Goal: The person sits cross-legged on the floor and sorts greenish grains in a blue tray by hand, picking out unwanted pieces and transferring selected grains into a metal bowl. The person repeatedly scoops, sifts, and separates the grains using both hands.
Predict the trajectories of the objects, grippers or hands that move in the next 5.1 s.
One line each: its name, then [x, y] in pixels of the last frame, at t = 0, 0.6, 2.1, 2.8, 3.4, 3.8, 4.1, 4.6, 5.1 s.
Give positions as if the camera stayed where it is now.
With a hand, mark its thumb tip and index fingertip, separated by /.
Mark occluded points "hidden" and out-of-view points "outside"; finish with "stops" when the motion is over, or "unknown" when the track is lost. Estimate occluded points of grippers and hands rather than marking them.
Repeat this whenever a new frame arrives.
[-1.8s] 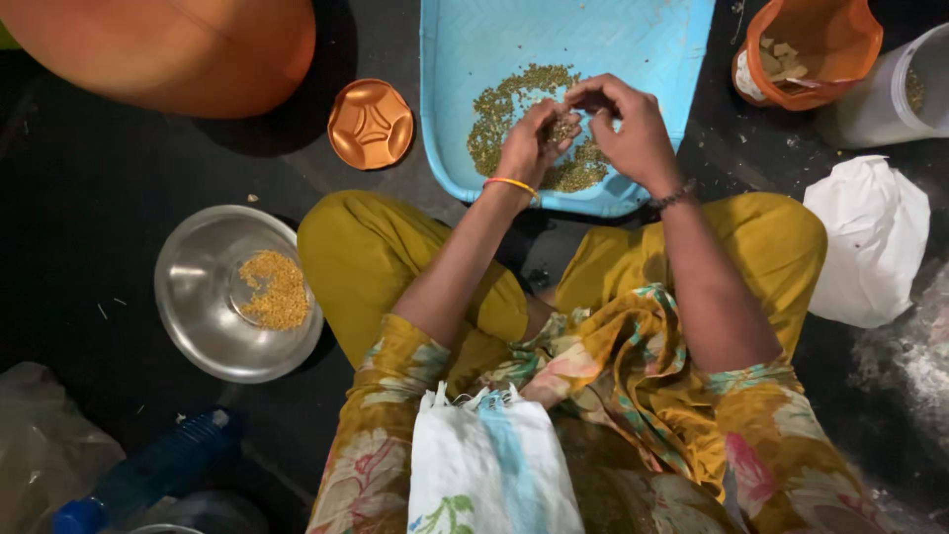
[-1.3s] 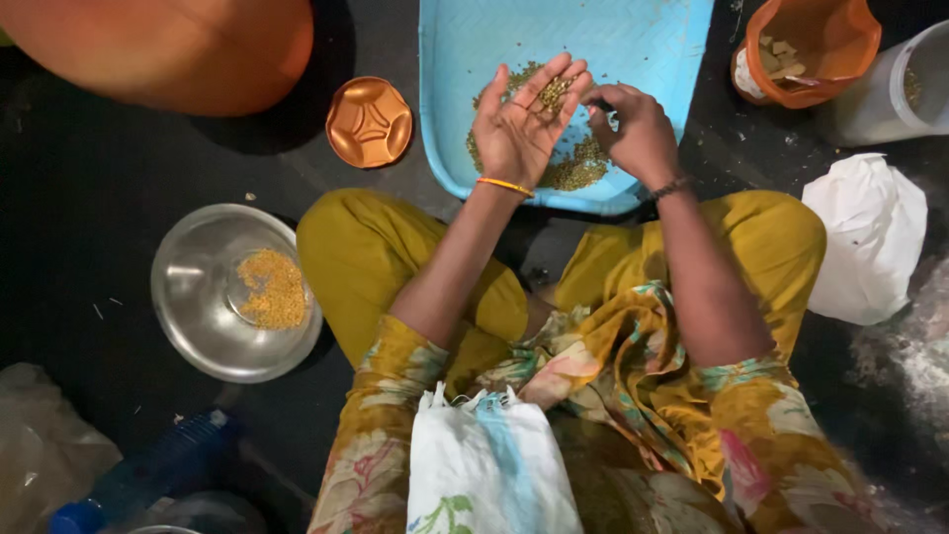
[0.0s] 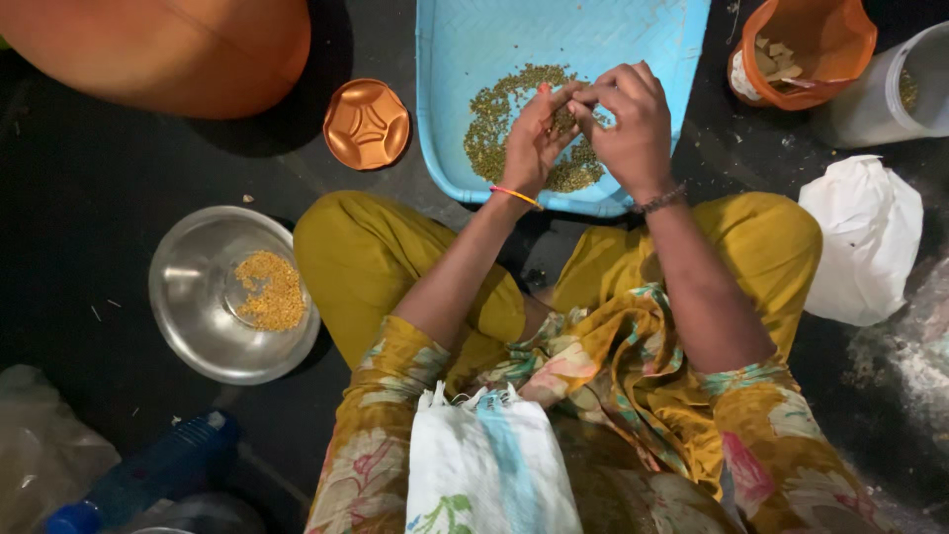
handful of greenish grains: [562, 119] [561, 128] [563, 122] [561, 128] [561, 129] [561, 127] [560, 127] [551, 134] [552, 132]
left hand: [537, 92]/[572, 87] [538, 92]/[584, 91] [532, 89]/[572, 87] [534, 92]/[575, 92] [533, 94]/[575, 93] [529, 91]/[572, 92] [513, 85]/[570, 92] stops
right hand: [573, 108]/[584, 100] [573, 116]/[587, 109] [685, 117]/[703, 116] [714, 122]/[725, 116] [732, 111]/[724, 106] [636, 102]/[636, 95] [589, 125]/[585, 116] [566, 136]/[560, 124] [583, 139]/[572, 131]

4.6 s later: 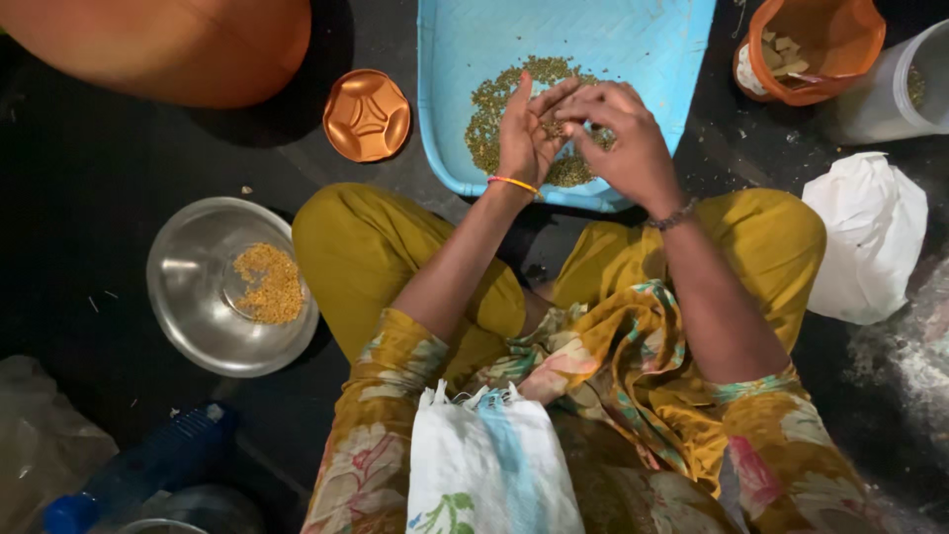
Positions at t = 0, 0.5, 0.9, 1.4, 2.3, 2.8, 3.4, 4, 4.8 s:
right hand: [570, 130]/[564, 117] [587, 133]/[576, 124] [581, 132]/[570, 117] [577, 134]/[569, 122] [580, 138]/[573, 126] [575, 140]/[570, 130] [578, 137]/[574, 125] [576, 139]/[578, 126] [583, 121]/[586, 105]

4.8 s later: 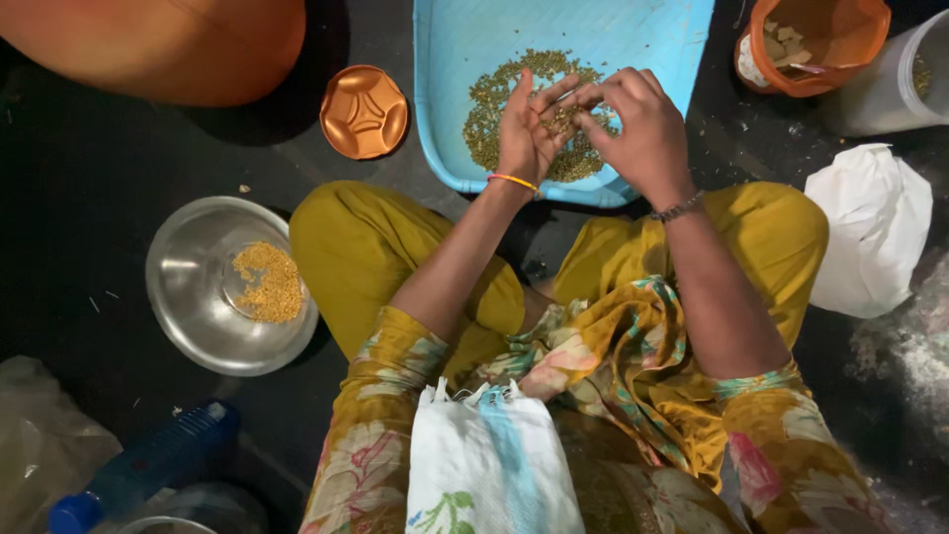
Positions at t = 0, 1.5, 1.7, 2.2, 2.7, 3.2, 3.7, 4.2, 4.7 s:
handful of greenish grains: [559, 119] [554, 122] [555, 120] [553, 121] [555, 119] [550, 120] [543, 101] [545, 109] [555, 118]
left hand: [520, 73]/[574, 79] [518, 71]/[572, 76] [519, 73]/[573, 77] [518, 72]/[574, 77] [519, 72]/[573, 77] [516, 72]/[573, 76] [475, 62]/[558, 58] [493, 62]/[574, 44] [517, 70]/[581, 68]
right hand: [583, 117]/[587, 102] [588, 138]/[575, 133] [600, 120]/[582, 116] [597, 125]/[580, 118] [596, 117]/[581, 109] [580, 130]/[561, 117] [623, 83]/[609, 80] [578, 111]/[577, 97] [582, 123]/[582, 114]

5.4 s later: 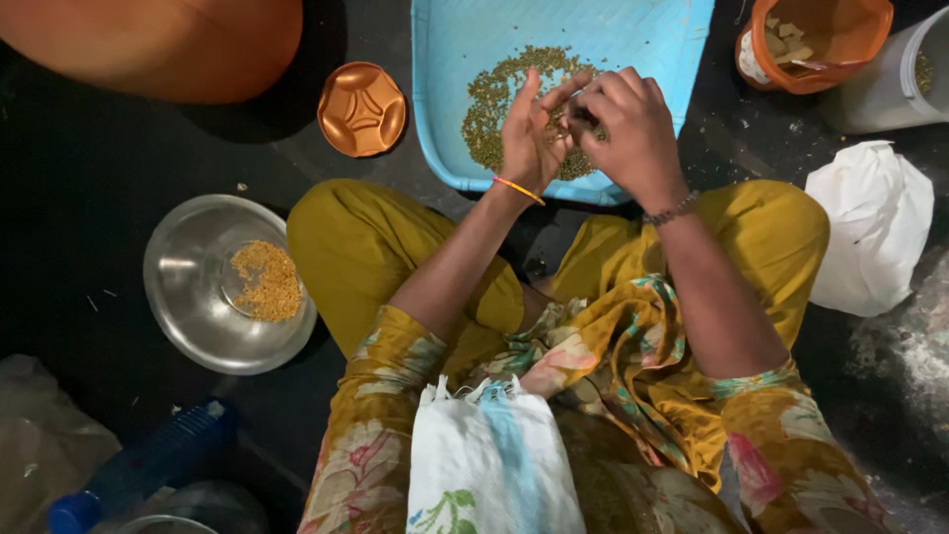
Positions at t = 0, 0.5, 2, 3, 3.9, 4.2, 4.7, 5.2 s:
left hand: [528, 72]/[588, 79] [528, 73]/[589, 80] [527, 73]/[574, 73] [597, 113]/[596, 81] [586, 115]/[585, 112] [572, 105]/[568, 108] [571, 105]/[552, 78] [369, 102]/[370, 100]
right hand: [574, 122]/[583, 108] [595, 116]/[591, 107] [609, 107]/[608, 99] [614, 98]/[609, 76] [611, 101]/[608, 77] [626, 85]/[599, 67] [624, 84]/[604, 72] [626, 88]/[613, 78]

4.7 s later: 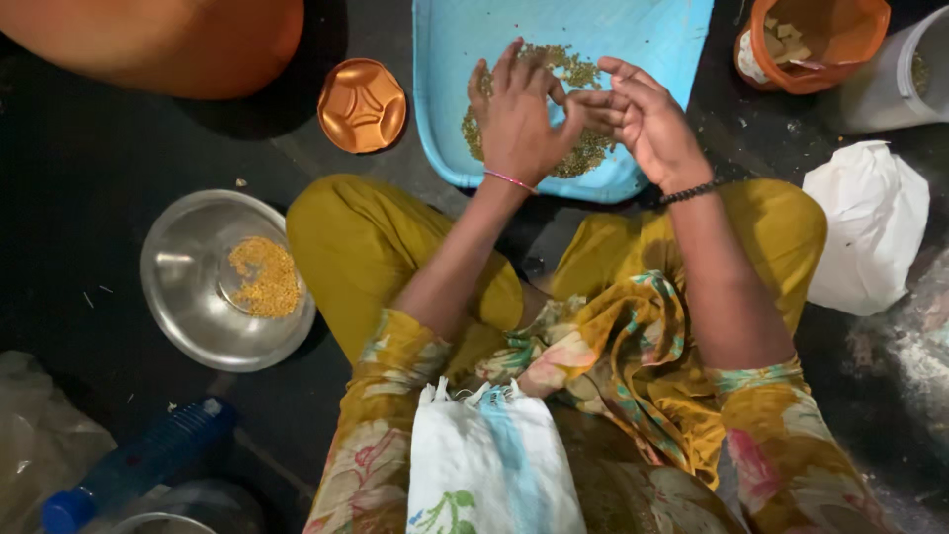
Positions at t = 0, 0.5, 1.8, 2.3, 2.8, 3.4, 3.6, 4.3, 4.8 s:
left hand: [570, 100]/[551, 72] [366, 95]/[367, 93] [165, 253]/[190, 244] [159, 199]/[177, 178] [445, 44]/[471, 38] [573, 103]/[589, 104] [566, 98]/[581, 97] stops
right hand: [623, 79]/[603, 67] [625, 83]/[611, 74] [600, 103]/[599, 92] [559, 171]/[545, 148] [580, 168]/[588, 143] [573, 161]/[564, 144] [593, 145]/[588, 139] [561, 176]/[561, 149] [560, 172]/[576, 152]

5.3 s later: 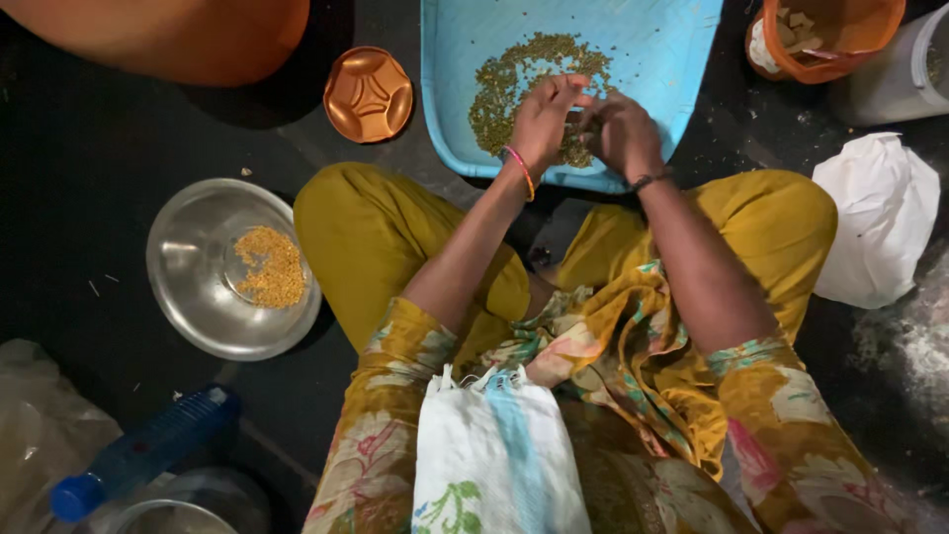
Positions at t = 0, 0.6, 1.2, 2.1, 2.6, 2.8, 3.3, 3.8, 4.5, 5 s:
handful of greenish grains: hidden hidden [600, 107] [602, 90] [596, 102] [596, 94] [617, 90] [611, 96] [604, 101] [607, 107]
left hand: [572, 85]/[585, 83] [570, 83]/[582, 81] [559, 75]/[568, 67] [580, 86]/[575, 90] [581, 94]/[566, 104] [583, 91]/[567, 94] [572, 76]/[573, 73] [579, 77]/[578, 74] [594, 90]/[585, 85] [598, 99]/[591, 93]
right hand: [586, 137]/[592, 128] [580, 153]/[600, 140] [595, 105]/[583, 95] [632, 85]/[603, 67] [611, 98]/[592, 84] [605, 98]/[594, 78] [638, 66]/[609, 66] [612, 90]/[604, 70] [605, 103]/[600, 63] [607, 89]/[609, 59]

